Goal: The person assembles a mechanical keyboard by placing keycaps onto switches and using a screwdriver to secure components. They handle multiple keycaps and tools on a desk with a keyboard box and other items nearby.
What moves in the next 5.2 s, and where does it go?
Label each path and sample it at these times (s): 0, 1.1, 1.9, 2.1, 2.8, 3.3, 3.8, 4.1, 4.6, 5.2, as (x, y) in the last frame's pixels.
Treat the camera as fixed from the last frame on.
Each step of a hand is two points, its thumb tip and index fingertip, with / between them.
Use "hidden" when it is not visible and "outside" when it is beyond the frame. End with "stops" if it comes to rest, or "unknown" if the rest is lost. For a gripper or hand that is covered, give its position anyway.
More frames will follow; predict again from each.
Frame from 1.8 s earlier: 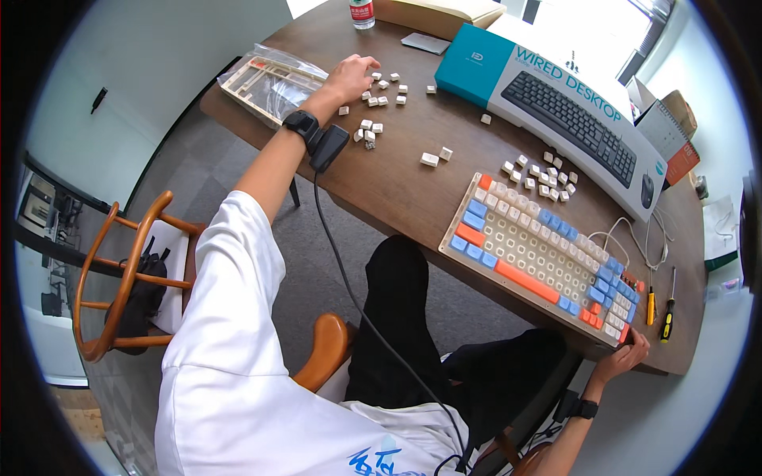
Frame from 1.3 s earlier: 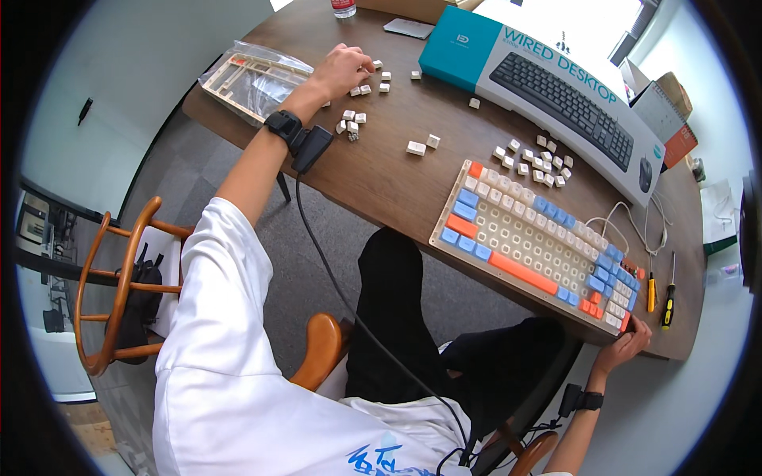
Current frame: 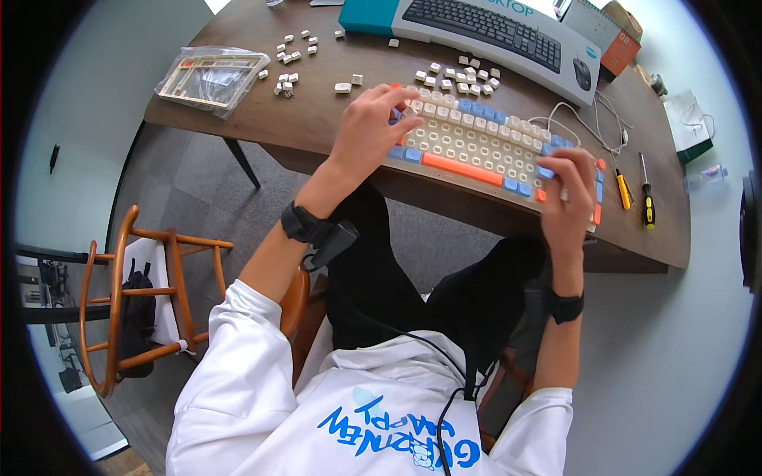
left hand: (421, 121)/(414, 98) (399, 116)/(397, 111) (397, 116)/(397, 113) (398, 116)/(397, 114) (394, 114)/(392, 110) (397, 115)/(394, 113) (395, 114)/(392, 109) (397, 115)/(393, 111) (390, 104)/(390, 98) (320, 35)/(302, 15)
right hand: (554, 176)/(545, 164) (426, 146)/(410, 114) (411, 118)/(408, 108) (414, 120)/(413, 111) (414, 121)/(414, 115) (414, 120)/(415, 117) (413, 128)/(411, 121) (414, 131)/(411, 121) (412, 132)/(413, 127) (411, 135)/(412, 128)

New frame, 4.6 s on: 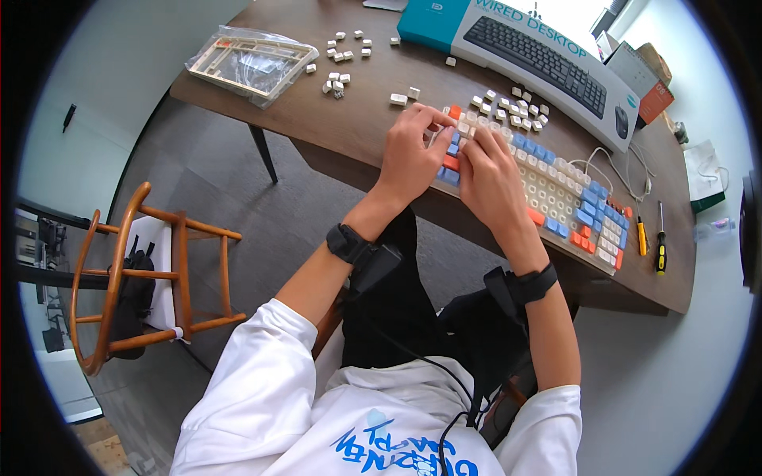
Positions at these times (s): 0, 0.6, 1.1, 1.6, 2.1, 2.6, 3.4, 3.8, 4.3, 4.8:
left hand: (446, 125)/(447, 120) (371, 38)/(353, 14) (379, 51)/(367, 30) (383, 50)/(370, 29) (400, 61)/(387, 37) unknown

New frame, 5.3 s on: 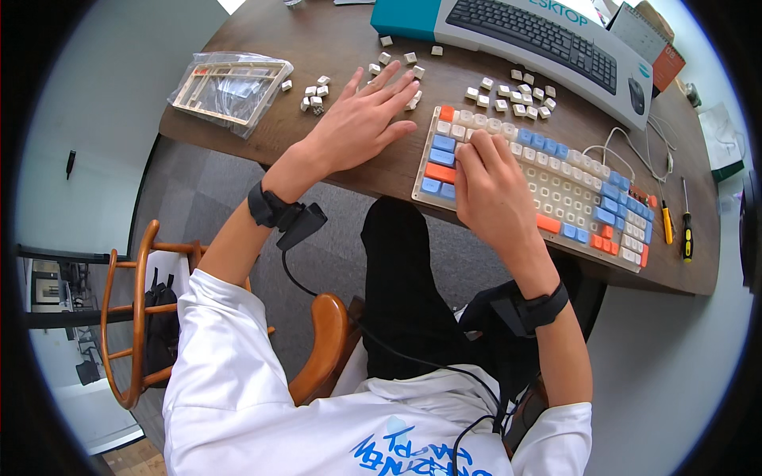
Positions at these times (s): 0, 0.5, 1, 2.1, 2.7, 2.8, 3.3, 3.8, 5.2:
white keycap: (287, 84) (287, 84) (287, 84) (301, 75) (298, 71) (307, 67) (342, 55) hidden hidden
left hand: (411, 126)/(414, 87) (410, 144)/(414, 102) (298, 126)/(304, 95) (288, 78)/(302, 66) (290, 92)/(306, 70) (287, 92)/(302, 72) (330, 77)/(346, 58) (337, 90)/(372, 56) (351, 86)/(386, 61)

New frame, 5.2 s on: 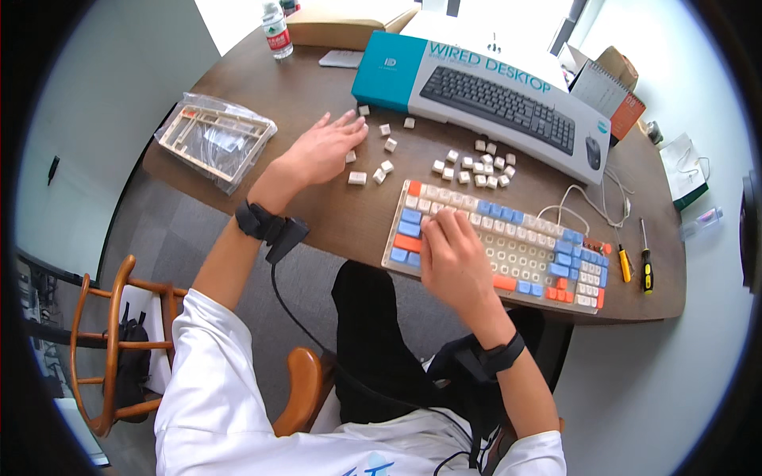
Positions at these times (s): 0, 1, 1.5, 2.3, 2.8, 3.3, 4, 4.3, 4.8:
white keycap: (333, 158) (333, 158) (333, 158) (333, 160) (361, 208) (423, 264) (441, 216) stops
left hand: (329, 152)/(362, 128) (374, 213)/(383, 175) (382, 214)/(383, 173) (326, 164)/(334, 153) (360, 212)/(353, 198) (422, 265)/(421, 244) (278, 282)/(287, 166) (219, 159)/(234, 133) (309, 108)/(328, 94)
right hand: (427, 236)/(426, 226) (429, 234)/(430, 226) (429, 230)/(428, 224) (428, 234)/(431, 228) (430, 228)/(430, 223) (432, 270)/(425, 253) (442, 216)/(441, 204) (438, 216)/(442, 210) (436, 227)/(440, 218)

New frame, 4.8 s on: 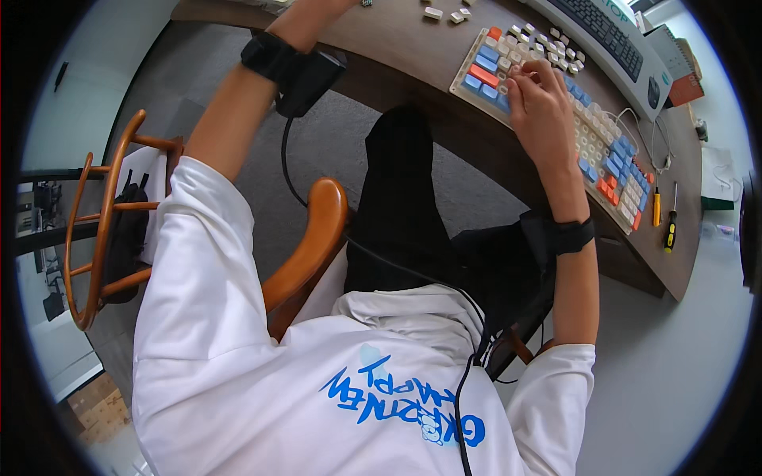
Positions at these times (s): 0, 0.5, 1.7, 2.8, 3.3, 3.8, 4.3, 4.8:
left hand: outside outside (406, 15)/(421, 8) (425, 24)/(430, 24) (428, 24)/(435, 24) (435, 25)/(441, 25) (441, 25)/(445, 25) (443, 30)/(444, 31)
right hand: (507, 79)/(511, 74) (289, 160)/(290, 148) (489, 187)/(480, 171) (549, 115)/(561, 87) (550, 116)/(562, 89) stops

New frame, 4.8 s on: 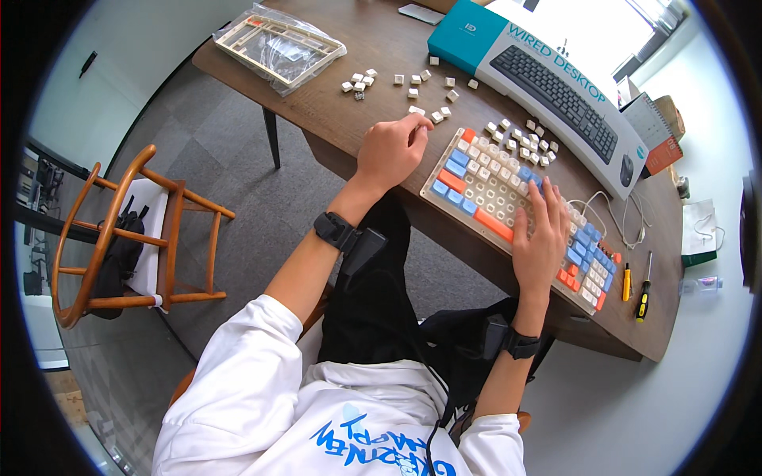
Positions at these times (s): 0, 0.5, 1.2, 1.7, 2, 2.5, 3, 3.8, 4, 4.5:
left hand: (424, 128)/(425, 129) (423, 129)/(426, 129) (400, 113)/(406, 102) (430, 139)/(448, 112) (449, 134)/(461, 114) (472, 170)/(491, 144) (456, 161)/(476, 142) (462, 166)/(479, 154) stops

